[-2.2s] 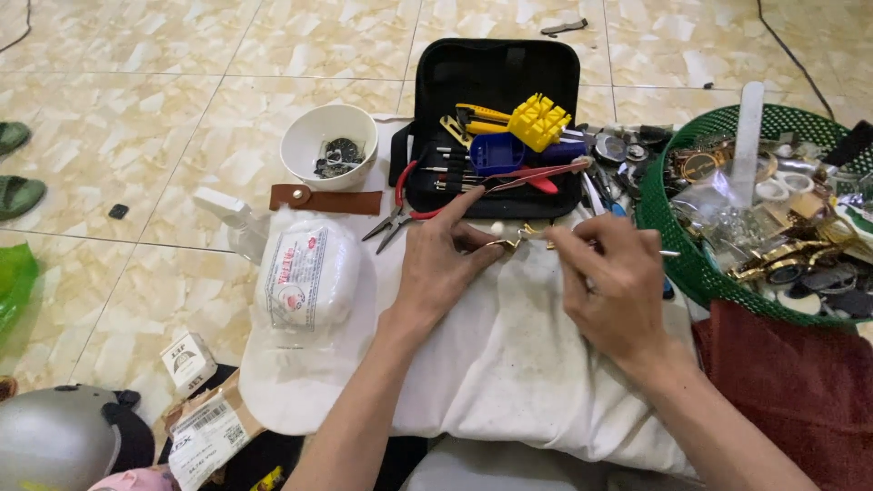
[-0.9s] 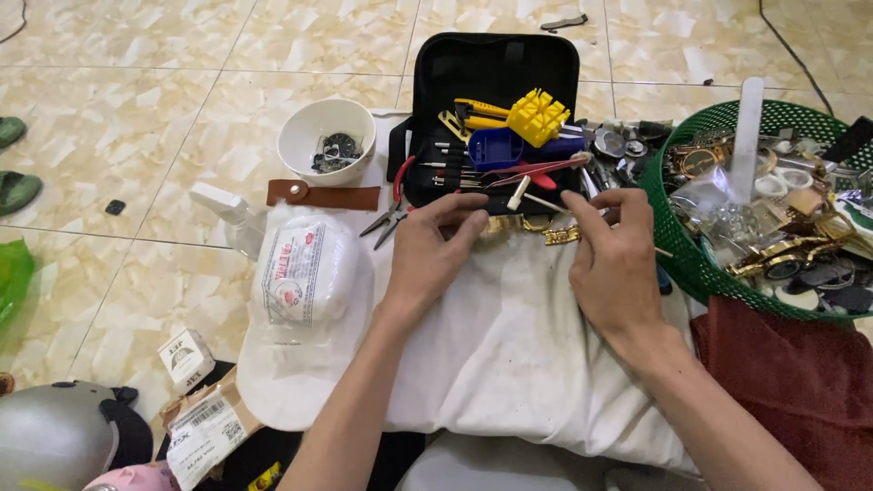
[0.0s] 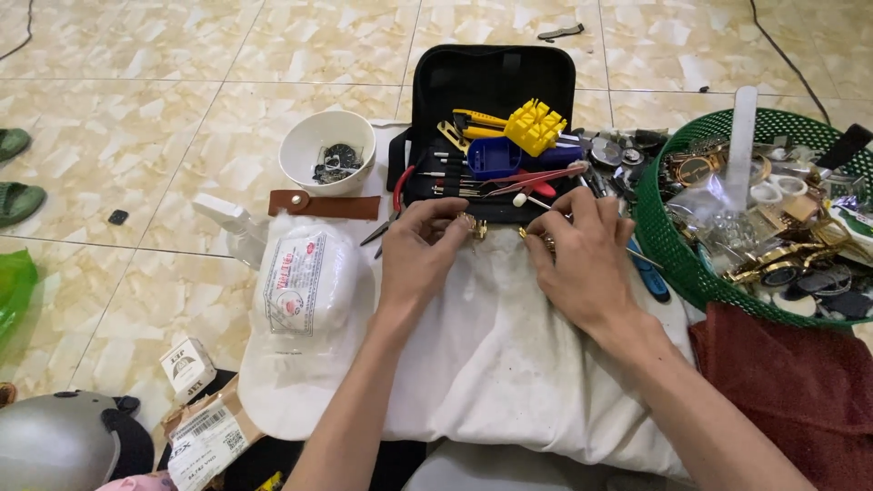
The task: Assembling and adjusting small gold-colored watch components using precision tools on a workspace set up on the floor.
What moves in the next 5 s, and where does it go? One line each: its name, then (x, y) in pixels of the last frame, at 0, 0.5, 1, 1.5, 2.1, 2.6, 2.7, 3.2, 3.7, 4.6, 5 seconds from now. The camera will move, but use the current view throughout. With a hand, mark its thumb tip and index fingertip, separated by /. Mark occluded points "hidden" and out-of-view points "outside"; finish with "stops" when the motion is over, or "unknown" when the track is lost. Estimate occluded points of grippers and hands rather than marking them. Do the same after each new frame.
gold watch case: (529, 233) (526, 221) (514, 221) (521, 216) (521, 220) (518, 221) (518, 222) (520, 223) (519, 228) stops
gold watch band piece: (475, 226) (477, 224) (468, 238) (478, 235) (452, 209) (480, 229) (481, 231) (494, 234) stops
left hand: (467, 224)/(467, 206) (486, 223)/(473, 195) (475, 212)/(467, 189) (482, 218)/(494, 208) (432, 188)/(439, 175) (484, 207)/(481, 198) (491, 206)/(488, 198) (500, 222)/(502, 206) (506, 228)/(505, 213) (504, 248)/(504, 214) (505, 253)/(500, 211)
right hand: (530, 241)/(536, 234) (540, 209)/(533, 210) (526, 224)/(520, 210) (539, 213)/(525, 199) (537, 210)/(521, 200) (533, 222)/(524, 201) (532, 221)/(528, 202) (531, 215)/(525, 203) (529, 222)/(521, 209) (533, 223)/(522, 211) (529, 230)/(516, 218)

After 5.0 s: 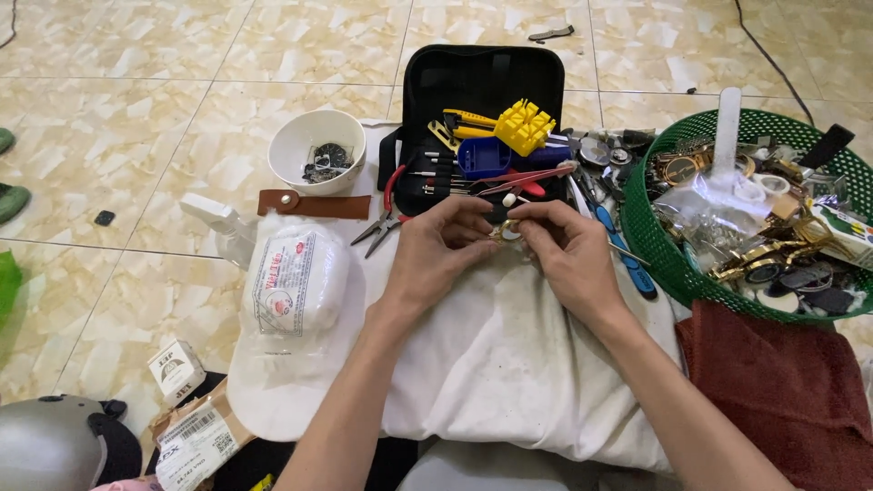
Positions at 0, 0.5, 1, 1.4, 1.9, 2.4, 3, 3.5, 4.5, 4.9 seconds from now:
gold watch case: (511, 232) (510, 230) (508, 232) (504, 221) (490, 203) (484, 196) (505, 222) (510, 231) stops
left hand: (501, 251)/(495, 210) (492, 246)/(493, 211) (492, 245)/(493, 207) (483, 239)/(493, 207) (475, 224)/(468, 179) (470, 220)/(459, 172) (489, 241)/(488, 192) (493, 243)/(488, 192) (501, 250)/(488, 191) (501, 250)/(489, 190)
right hand: (525, 229)/(511, 217) (525, 228)/(508, 218) (523, 234)/(508, 222) (492, 268)/(480, 261) (440, 288)/(448, 281) (431, 279)/(435, 269) (509, 259)/(501, 245) (521, 232)/(514, 222) (515, 229)/(508, 229) (514, 233)/(506, 233)

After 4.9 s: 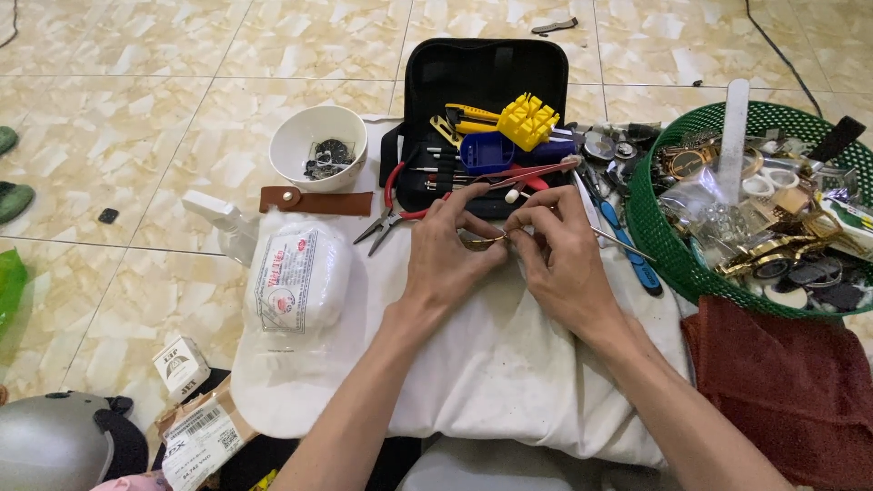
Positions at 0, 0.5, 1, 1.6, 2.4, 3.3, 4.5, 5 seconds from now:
left hand: (502, 248)/(489, 188) (504, 248)/(491, 186) (501, 245)/(491, 187) (500, 237)/(504, 218) (499, 230)/(503, 214) (502, 246)/(494, 191) stops
right hand: (514, 231)/(507, 231) (508, 230)/(499, 230) (516, 236)/(505, 217) (525, 227)/(514, 215) (525, 229)/(516, 216) (518, 231)/(512, 218) (513, 241)/(496, 224) (515, 238)/(494, 233)

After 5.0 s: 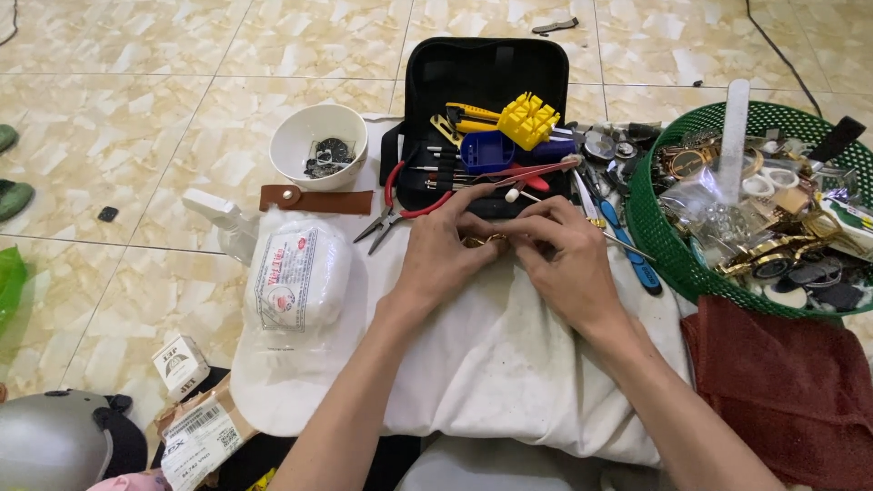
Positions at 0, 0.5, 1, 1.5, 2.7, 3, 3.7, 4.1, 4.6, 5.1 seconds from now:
left hand: (500, 251)/(493, 189) (497, 244)/(497, 193) (493, 240)/(496, 192) (494, 240)/(498, 199) (488, 234)/(503, 204) (492, 234)/(505, 205) (493, 233)/(496, 202) (495, 234)/(495, 201) (495, 228)/(504, 212) (504, 242)/(509, 211)

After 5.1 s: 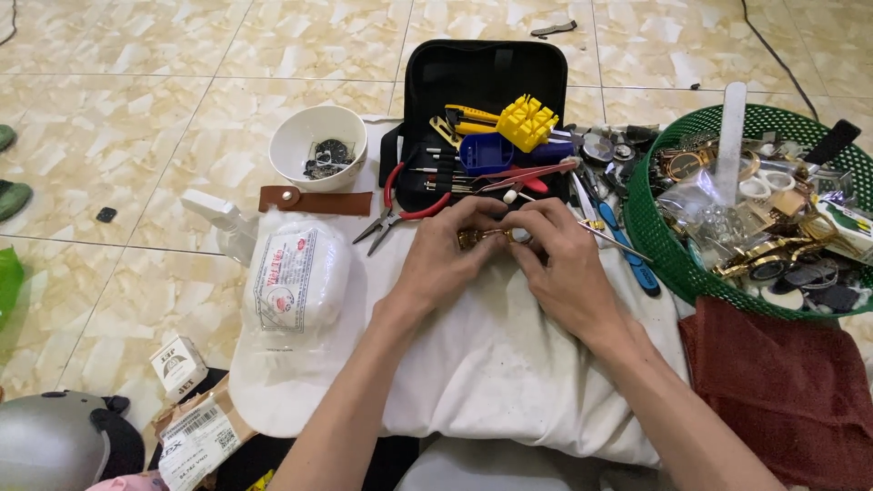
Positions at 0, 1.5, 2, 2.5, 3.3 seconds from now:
gold watch case: (518, 235) (512, 226) (505, 228) stops
left hand: (505, 242)/(509, 212) (497, 247)/(486, 195) (492, 244)/(467, 192) stops
right hand: (515, 241)/(500, 225) (571, 226)/(574, 216) (561, 227)/(544, 221) (559, 228)/(540, 227) (562, 226)/(546, 220)

